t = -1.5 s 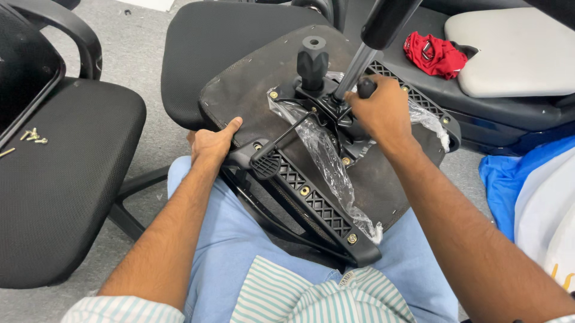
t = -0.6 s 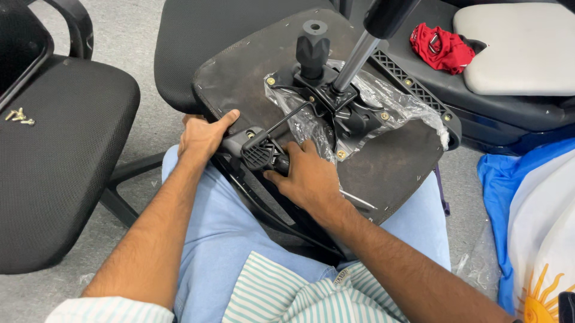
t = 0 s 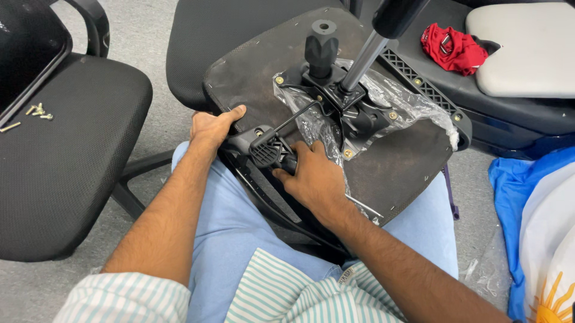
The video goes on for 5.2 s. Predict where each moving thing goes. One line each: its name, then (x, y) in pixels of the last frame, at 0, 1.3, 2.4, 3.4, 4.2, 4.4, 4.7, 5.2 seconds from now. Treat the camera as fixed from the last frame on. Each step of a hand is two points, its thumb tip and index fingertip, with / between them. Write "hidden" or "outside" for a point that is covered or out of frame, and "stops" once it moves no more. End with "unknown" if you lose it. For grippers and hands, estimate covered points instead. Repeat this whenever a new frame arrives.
black-handled screwdriver: (307, 175) (283, 81) (272, 102) (282, 110) stops
left hand: (244, 110)/(225, 122) (263, 105)/(243, 65) (250, 120)/(269, 136) stops
right hand: (274, 173)/(295, 149) (264, 94)/(272, 99) (265, 126)/(268, 119) (255, 133)/(271, 109) (261, 135)/(265, 112) (260, 134)/(266, 111) (256, 120)/(262, 107) (257, 132)/(266, 107)

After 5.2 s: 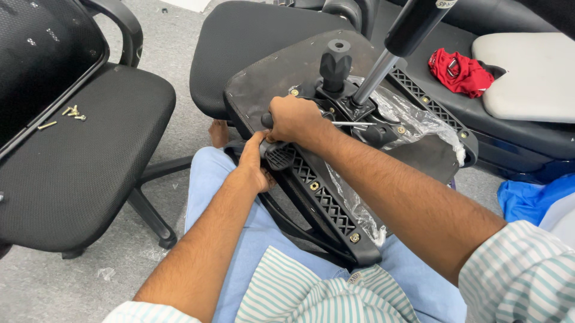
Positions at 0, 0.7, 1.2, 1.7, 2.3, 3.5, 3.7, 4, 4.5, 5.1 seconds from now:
black-handled screwdriver: (292, 121) (297, 120) (289, 79) (292, 70) (288, 79) (286, 88) (286, 89) (286, 92) stops
left hand: (266, 128)/(280, 147) (266, 128)/(279, 149) (265, 129)/(280, 152) (266, 138)/(247, 132) (270, 135)/(268, 131) (266, 132)/(271, 126) (272, 138)/(274, 127) (274, 141)/(277, 134) (274, 139)/(277, 133) (276, 137)/(276, 126)
right hand: (271, 140)/(280, 118) (278, 137)/(286, 119) (282, 89)/(256, 59) (280, 59)/(283, 15) (287, 63)/(286, 20) (263, 75)/(275, 29) (282, 78)/(284, 30) (281, 81)/(285, 36) (276, 83)/(278, 43) (274, 77)/(279, 40)

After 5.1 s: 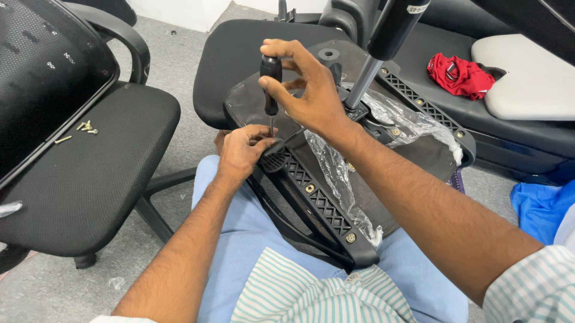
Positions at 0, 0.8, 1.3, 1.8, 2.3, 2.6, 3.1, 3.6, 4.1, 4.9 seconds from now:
left hand: (272, 142)/(272, 131) (271, 122)/(275, 117) (276, 118)/(276, 107) (281, 111)/(276, 95) (276, 101)/(276, 93) (279, 99)/(275, 89) (276, 101)/(275, 92) (277, 102)/(277, 89) (278, 103)/(278, 92) (281, 104)/(277, 98)
right hand: (262, 84)/(264, 50) (268, 84)/(266, 48) (254, 90)/(266, 53) (261, 84)/(284, 52) (268, 86)/(278, 54) (278, 81)/(281, 56) (280, 86)/(279, 57) (277, 80)/(284, 53) (277, 87)/(283, 56) (278, 90)/(281, 58)

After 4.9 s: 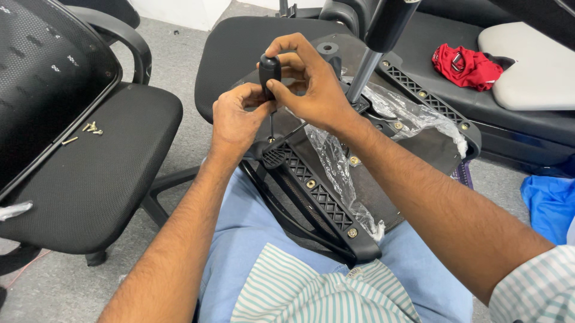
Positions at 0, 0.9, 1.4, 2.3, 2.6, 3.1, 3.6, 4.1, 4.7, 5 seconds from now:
right hand: (271, 87)/(272, 55) (262, 90)/(268, 55) (266, 90)/(269, 56) (266, 87)/(269, 58) (265, 85)/(269, 56) (258, 90)/(269, 59) (257, 91)/(266, 56) (259, 94)/(268, 58) (262, 92)/(272, 55) (269, 86)/(266, 55)

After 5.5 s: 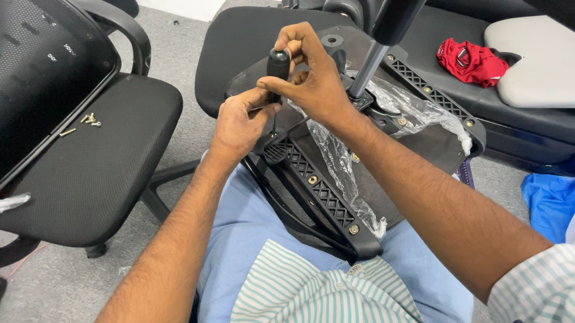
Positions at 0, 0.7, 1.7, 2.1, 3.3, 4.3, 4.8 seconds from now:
right hand: (259, 80)/(275, 47) (266, 78)/(273, 43) (260, 84)/(273, 48) (271, 84)/(264, 50) (266, 85)/(272, 52) (268, 84)/(263, 54) (269, 75)/(270, 49)

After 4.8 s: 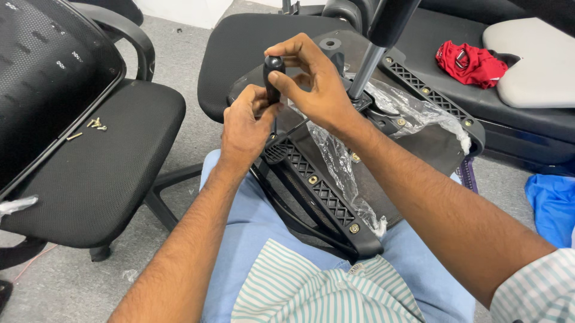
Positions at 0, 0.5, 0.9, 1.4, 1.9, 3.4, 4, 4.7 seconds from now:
right hand: (270, 79)/(271, 54) (265, 88)/(274, 58) (268, 85)/(284, 57) (271, 87)/(279, 53) (276, 88)/(279, 56) (271, 88)/(274, 53) (269, 91)/(273, 59) (271, 90)/(274, 52)

